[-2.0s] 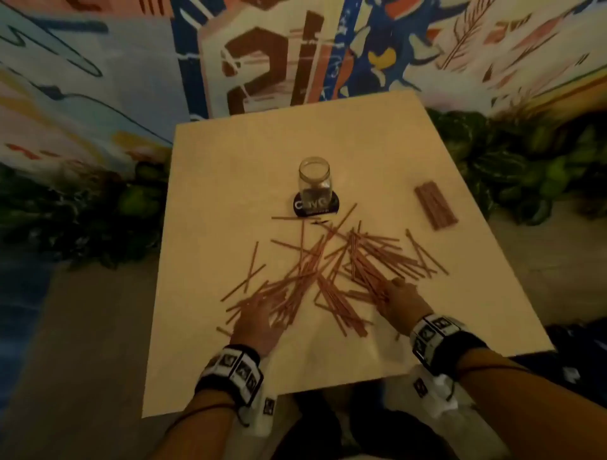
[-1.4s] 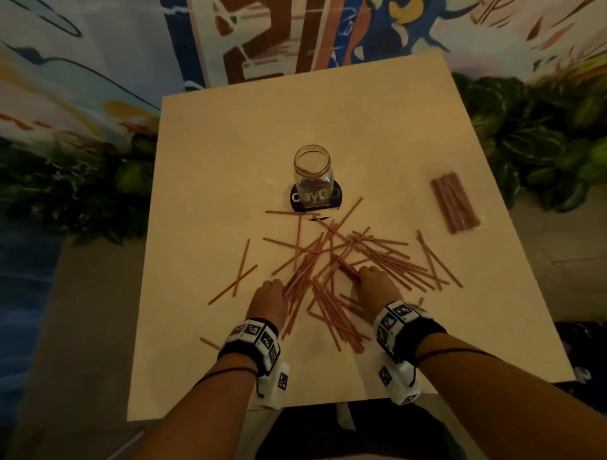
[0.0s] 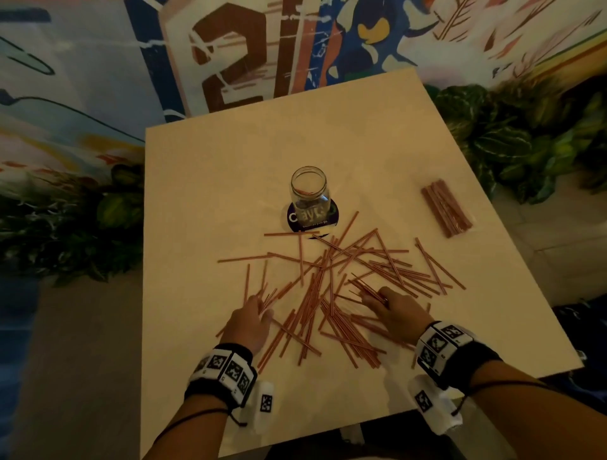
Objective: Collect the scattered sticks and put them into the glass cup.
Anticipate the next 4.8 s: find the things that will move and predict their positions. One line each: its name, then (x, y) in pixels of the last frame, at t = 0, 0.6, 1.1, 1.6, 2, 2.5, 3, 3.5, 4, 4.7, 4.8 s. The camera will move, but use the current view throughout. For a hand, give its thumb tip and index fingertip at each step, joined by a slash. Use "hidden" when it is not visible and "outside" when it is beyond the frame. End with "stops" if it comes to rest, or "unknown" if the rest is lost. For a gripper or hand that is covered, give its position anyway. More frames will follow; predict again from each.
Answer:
bunch of reddish-brown sticks: (372, 293) (356, 287) (333, 258) (329, 250) (330, 250) (355, 226) (338, 216) (325, 236) (330, 237) stops
left hand: (271, 307)/(261, 302) (281, 287)/(283, 303) (328, 273)/(336, 269) (327, 253)/(320, 246) (300, 251)/(331, 260) (291, 255)/(310, 267) (298, 241)/(333, 259) (306, 241)/(330, 244) (310, 248)/(327, 249) (309, 249)/(330, 245) (312, 247)/(331, 243)
right hand: (364, 297)/(373, 307) (349, 295)/(353, 305) (331, 249)/(322, 268) (316, 257)/(313, 264) (321, 254)/(315, 263) (345, 218)/(341, 225) (317, 211)/(314, 208) (298, 235)/(300, 233) (303, 233)/(303, 237) (305, 238)/(306, 243) (306, 235)/(304, 243)

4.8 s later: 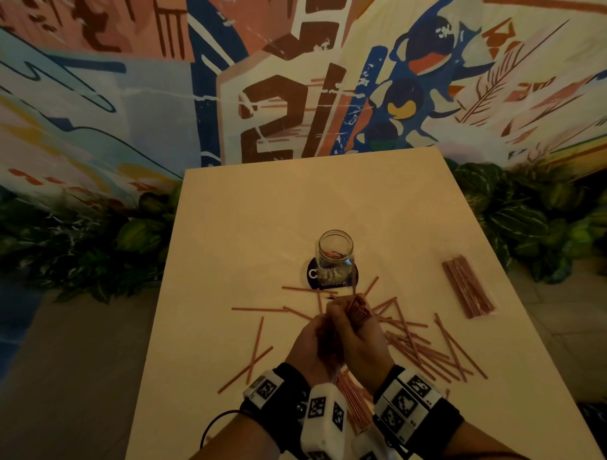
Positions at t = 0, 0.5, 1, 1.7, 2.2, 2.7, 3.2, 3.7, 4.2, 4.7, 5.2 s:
bunch of reddish-brown sticks: (355, 311) (360, 309) (359, 312) (363, 288) (347, 224) (349, 237) (338, 237) (335, 251) stops
bunch of reddish-brown sticks: (354, 400) (354, 400) (354, 400) (354, 400) (354, 400) (354, 400) (354, 400) (354, 400) (364, 401) (364, 400) (366, 394)
left hand: (333, 313)/(353, 312) (350, 321)/(361, 322) (334, 313)/(357, 324) (314, 315)/(340, 331) (308, 411)/(288, 383) (323, 386)/(318, 371) (323, 382)/(318, 353) (325, 373)/(322, 354) (314, 356)/(307, 337) (309, 345)/(303, 353) (306, 350)/(303, 358)
right hand: (333, 304)/(329, 311) (341, 304)/(332, 304) (348, 278)/(345, 287) (351, 255)/(343, 276) (338, 196)/(327, 212) (346, 210)/(336, 223) (336, 205)/(332, 222) (336, 272)/(359, 244) (348, 424)/(377, 381) (357, 402)/(352, 388) (354, 392)/(351, 379)

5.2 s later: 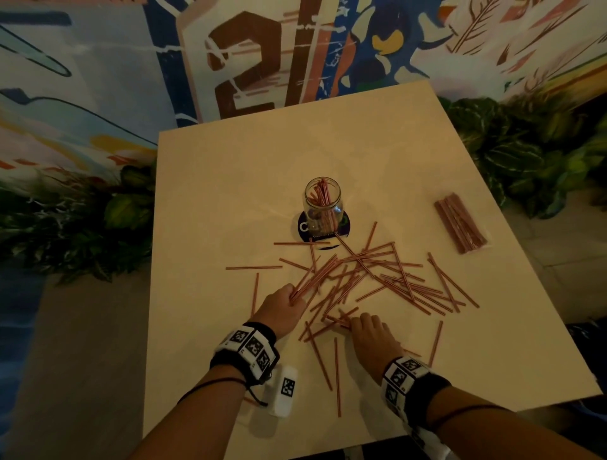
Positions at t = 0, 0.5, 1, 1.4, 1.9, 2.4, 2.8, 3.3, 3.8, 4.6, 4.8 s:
bunch of reddish-brown sticks: (360, 329) (375, 315) (366, 274) (346, 258) (361, 250) (378, 258) (354, 230) (332, 256) (339, 258) stops
left hand: (302, 298)/(300, 306) (301, 296)/(296, 305) (305, 276)/(307, 295) (326, 262)/(356, 289) (323, 271)/(335, 306) (327, 299)/(315, 282) (302, 254)/(342, 267) (310, 264)/(343, 266) stops
right hand: (352, 332)/(349, 321) (366, 319)/(365, 307) (352, 280)/(355, 288) (328, 253)/(326, 273) (357, 230)/(350, 252) (371, 237)/(368, 252) (341, 213)/(334, 223) (307, 261)/(308, 248) (308, 259)/(314, 261) (312, 251)/(319, 273) (312, 244)/(316, 268)

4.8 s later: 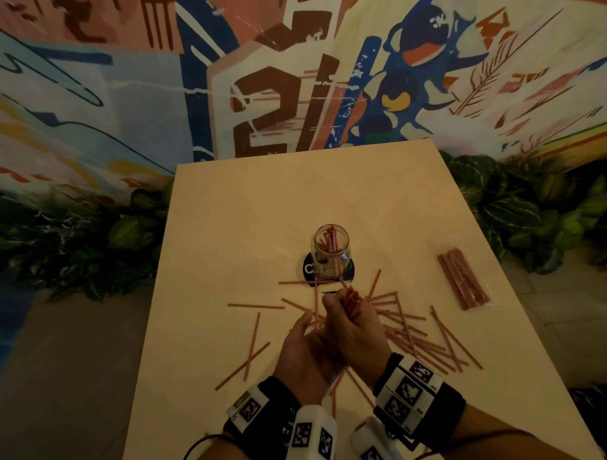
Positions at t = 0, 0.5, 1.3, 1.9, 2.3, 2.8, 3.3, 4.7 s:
bunch of reddish-brown sticks: (348, 308) (374, 187) (335, 237) (331, 244) stops
bunch of reddish-brown sticks: (417, 345) (417, 345) hidden hidden (401, 353) (377, 365) (358, 368) (352, 375)
left hand: (316, 311)/(350, 318) (280, 351)/(292, 360) (331, 386)/(298, 347) (322, 362)/(317, 349) (341, 370)/(325, 348) (319, 371)/(317, 356) (335, 385)/(309, 346) (328, 389)/(322, 362)
right hand: (322, 296)/(324, 319) (366, 156)/(362, 180) (334, 216)/(325, 225) (343, 259)/(369, 232) (360, 367)/(376, 329) (360, 349)/(349, 308) (366, 389)/(342, 327) (351, 378)/(342, 345)

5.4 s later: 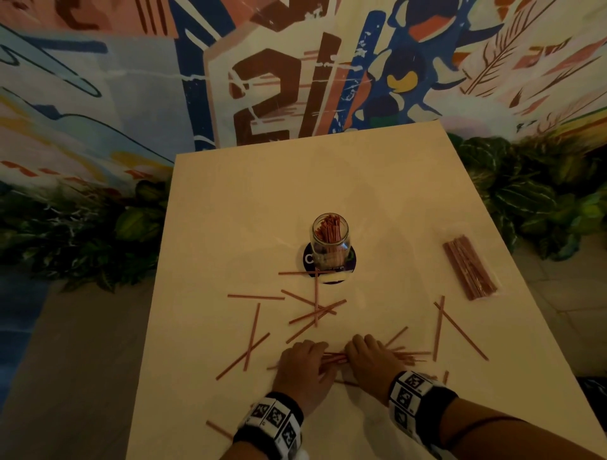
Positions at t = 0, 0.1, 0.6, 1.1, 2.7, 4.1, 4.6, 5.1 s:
bunch of reddish-brown sticks: (346, 358) (349, 354) (356, 328) (367, 250) (342, 280) (333, 216) (333, 223) (333, 231)
small bunch of reddish-brown sticks: hidden hidden (308, 377) hidden hidden (306, 370) (326, 351) (326, 351)
left hand: (338, 361)/(327, 338) (330, 358)/(322, 334) (276, 319)/(280, 315) (306, 285)/(353, 294) (331, 290)/(349, 283) (293, 380)/(274, 379) (265, 313)/(236, 296) (285, 308)/(279, 293)
right hand: (364, 381)/(361, 374) (360, 359)/(354, 353) (342, 337)/(353, 335) (344, 232)/(340, 262) (309, 276)/(321, 280) (321, 185)/(330, 214) (327, 203)/(323, 200) (322, 225)/(343, 192)

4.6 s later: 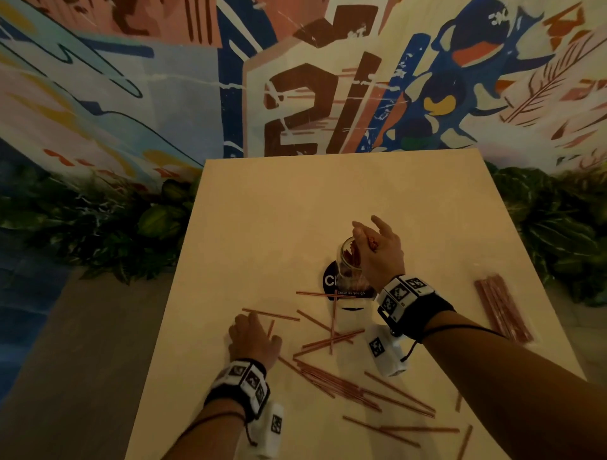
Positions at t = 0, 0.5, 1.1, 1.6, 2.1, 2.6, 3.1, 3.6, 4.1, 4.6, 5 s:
small bunch of reddish-brown sticks: (332, 381) (332, 381) (332, 381) (332, 381) (373, 382) (373, 382) (369, 373) (367, 376) (374, 385) (414, 322) (381, 344)
left hand: (278, 333)/(251, 310) (300, 332)/(295, 314) (323, 372)/(305, 362) (322, 379)/(310, 370) (344, 374)/(336, 369) (367, 398)/(365, 406) (361, 382)/(367, 392) (337, 377)/(339, 381) (326, 390)/(331, 398) (329, 361)/(354, 377) (355, 356)/(377, 362)
right hand: (357, 228)/(352, 223) (349, 250)/(374, 217) (481, 415)/(507, 409) (448, 418)/(462, 409) (400, 410)/(400, 396) (450, 406)/(434, 388) (373, 388)/(377, 381) (375, 386)/(370, 373) (375, 409)/(370, 395) (400, 307)/(388, 332) (351, 352)/(347, 350)

